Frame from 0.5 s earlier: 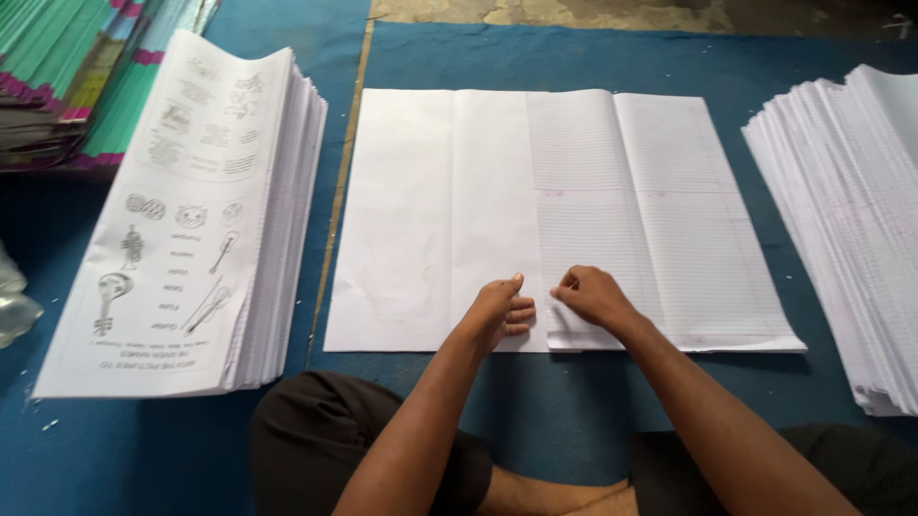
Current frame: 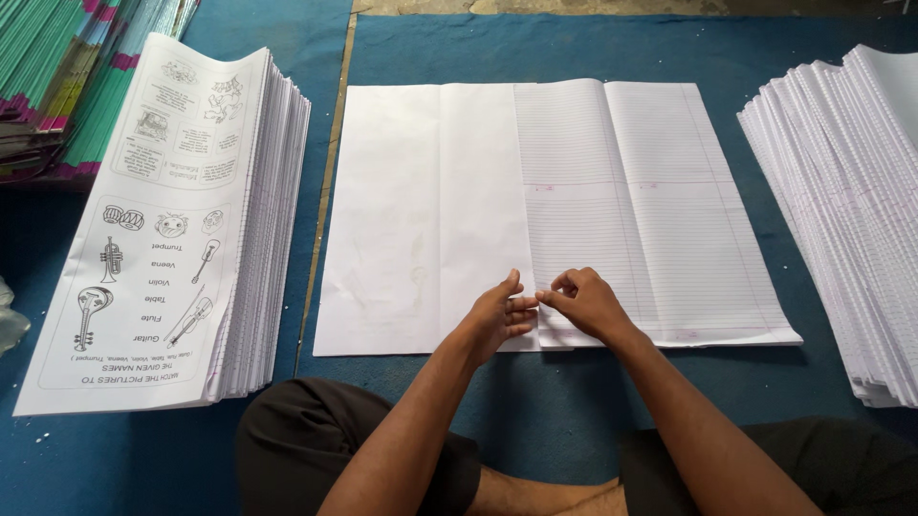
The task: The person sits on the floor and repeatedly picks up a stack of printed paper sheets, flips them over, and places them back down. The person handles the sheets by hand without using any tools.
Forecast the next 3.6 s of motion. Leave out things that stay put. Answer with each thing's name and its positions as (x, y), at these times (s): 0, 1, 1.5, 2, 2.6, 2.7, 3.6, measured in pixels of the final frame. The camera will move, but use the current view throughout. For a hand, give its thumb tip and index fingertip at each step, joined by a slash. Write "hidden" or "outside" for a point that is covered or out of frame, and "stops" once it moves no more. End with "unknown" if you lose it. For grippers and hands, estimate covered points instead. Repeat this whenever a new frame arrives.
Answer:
left hand: (511, 271)/(520, 287) (516, 278)/(529, 291) (524, 298)/(527, 300) (520, 313)/(529, 314) (517, 320)/(521, 310) (517, 317)/(521, 308) (546, 297)/(554, 305)
right hand: (538, 295)/(558, 293) (543, 289)/(558, 290) (551, 291)/(555, 294) (545, 331)/(561, 324) (556, 330)/(560, 329) (557, 328)/(556, 323) (574, 309)/(577, 309)

